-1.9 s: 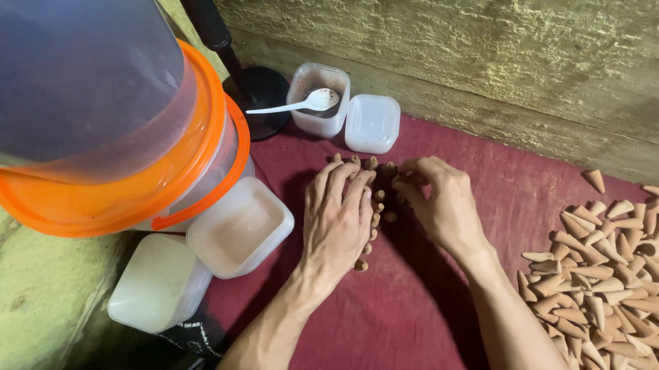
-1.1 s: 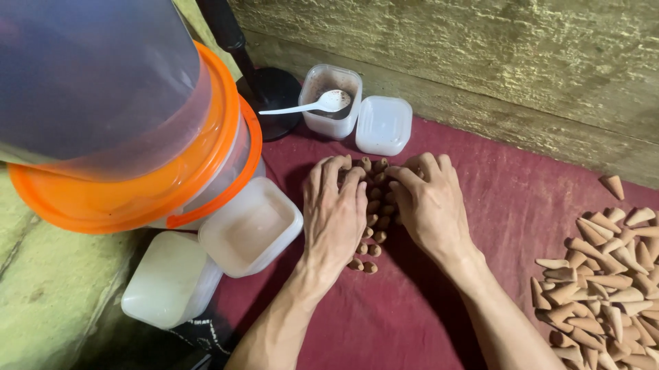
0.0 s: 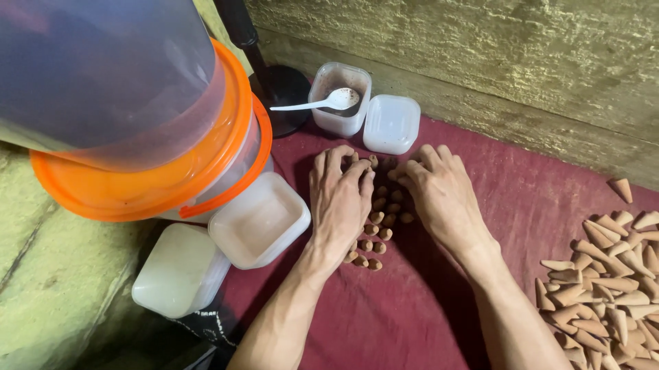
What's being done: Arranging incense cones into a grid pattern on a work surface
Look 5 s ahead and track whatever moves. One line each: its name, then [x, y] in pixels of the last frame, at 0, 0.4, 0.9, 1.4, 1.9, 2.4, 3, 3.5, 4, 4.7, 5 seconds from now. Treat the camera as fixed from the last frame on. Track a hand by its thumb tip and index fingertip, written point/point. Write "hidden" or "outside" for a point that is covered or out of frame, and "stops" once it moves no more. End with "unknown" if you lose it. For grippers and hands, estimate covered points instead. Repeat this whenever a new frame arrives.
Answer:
left hand: [370, 175]/[368, 168] [371, 183]/[370, 180] [368, 189]/[368, 186] [356, 178]/[349, 154] [359, 171]/[358, 163] [347, 172]/[343, 145] [346, 192]/[341, 164] [344, 178]/[350, 159] [353, 165]/[353, 159] [350, 201]/[355, 149] [345, 182]/[362, 142]
right hand: [401, 182]/[403, 178] [424, 215]/[429, 204] [429, 226]/[431, 222] [412, 213]/[415, 197] [389, 198]/[391, 183] [395, 193]/[394, 177] [356, 160]/[354, 165] [386, 172]/[384, 164] [397, 179]/[394, 173] [417, 226]/[416, 212] [413, 253]/[410, 245]

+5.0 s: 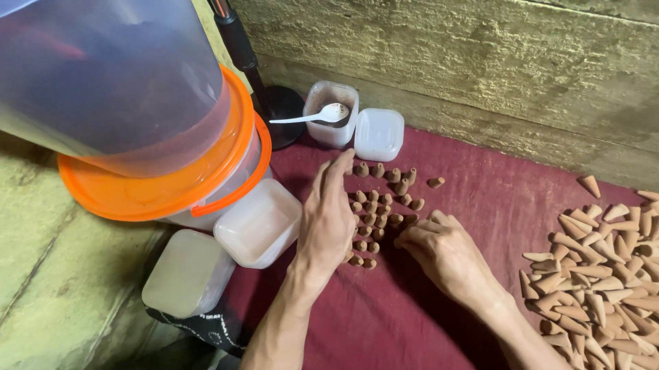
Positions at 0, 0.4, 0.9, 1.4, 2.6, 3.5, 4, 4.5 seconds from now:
brown incense cone with a hole in its tip: [401, 187] [401, 187] [401, 187] [401, 187] [401, 187] [390, 181] [408, 170] [406, 170]
left hand: [337, 184]/[350, 147] [321, 180]/[338, 173] [329, 189]/[347, 185] [317, 189]/[333, 183] [334, 241]/[349, 224] [373, 196]/[371, 176] [377, 195]/[372, 180] [357, 187]/[352, 178]
right hand: [403, 249]/[400, 243] [393, 232]/[392, 223] [352, 235]/[354, 229] [352, 181]/[348, 174] [390, 188]/[391, 175] [384, 198]/[386, 174] [405, 183]/[406, 165] [402, 185]/[405, 166]

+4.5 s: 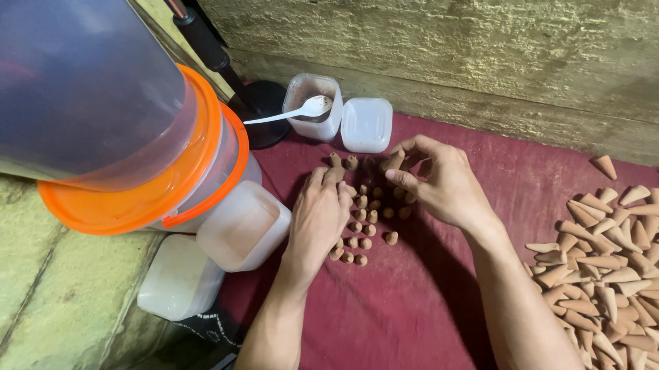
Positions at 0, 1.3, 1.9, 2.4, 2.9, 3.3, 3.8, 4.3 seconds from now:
brown incense cone with a hole in its tip: [393, 161] [375, 169] [351, 174] hidden hidden hidden hidden hidden
right hand: [385, 179]/[389, 158] [372, 178]/[371, 163] [356, 182]/[355, 169] [353, 183]/[351, 173] stops

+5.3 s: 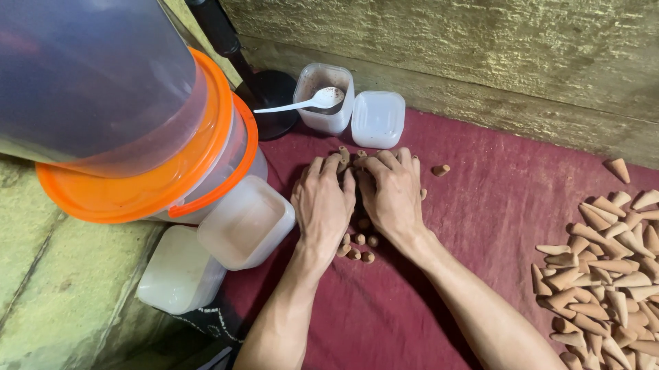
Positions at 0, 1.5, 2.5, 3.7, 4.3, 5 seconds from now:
left hand: [348, 173]/[341, 161] [347, 171]/[338, 160] [342, 172]/[343, 149] [343, 173]/[357, 148] [320, 177]/[327, 130] [321, 183]/[327, 164]
right hand: [362, 177]/[357, 167] [361, 171]/[358, 165] [443, 165]/[440, 148] [387, 178]/[382, 165] [389, 177]/[389, 161] [456, 179]/[446, 165]

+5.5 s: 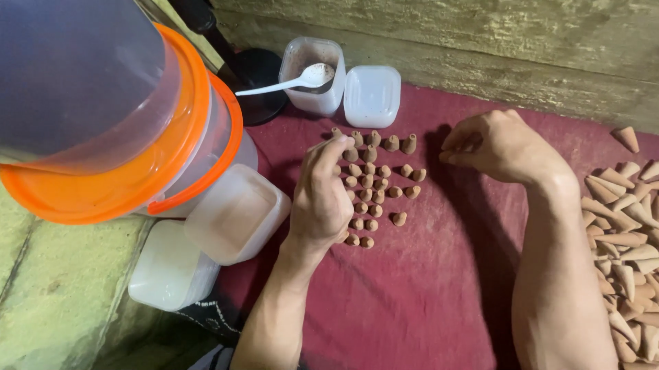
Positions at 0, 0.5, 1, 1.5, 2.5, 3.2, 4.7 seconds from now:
left hand: [322, 160]/[341, 143] [314, 168]/[331, 134] [318, 161]/[338, 134] [279, 231]/[275, 235] [276, 202]/[285, 205] [277, 198]/[285, 198] [282, 200]/[296, 192]
right hand: [449, 160]/[441, 156] [449, 170]/[440, 144] [417, 175]/[408, 168] [349, 189]/[335, 191] [341, 204]/[341, 201] [336, 207]/[332, 197] [334, 172]/[332, 164]

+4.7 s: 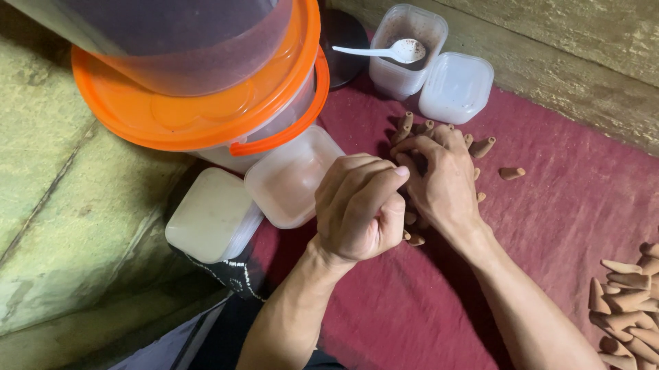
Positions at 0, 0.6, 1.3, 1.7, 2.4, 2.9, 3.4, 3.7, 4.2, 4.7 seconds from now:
right hand: [399, 159]/[399, 150] [396, 180]/[395, 174] [403, 167]/[399, 158] [414, 162]/[411, 150] [394, 187]/[399, 183] [390, 186]/[395, 179] [393, 185]/[398, 184] [415, 184]/[414, 174] [404, 196]/[408, 184] [453, 190]/[447, 176]

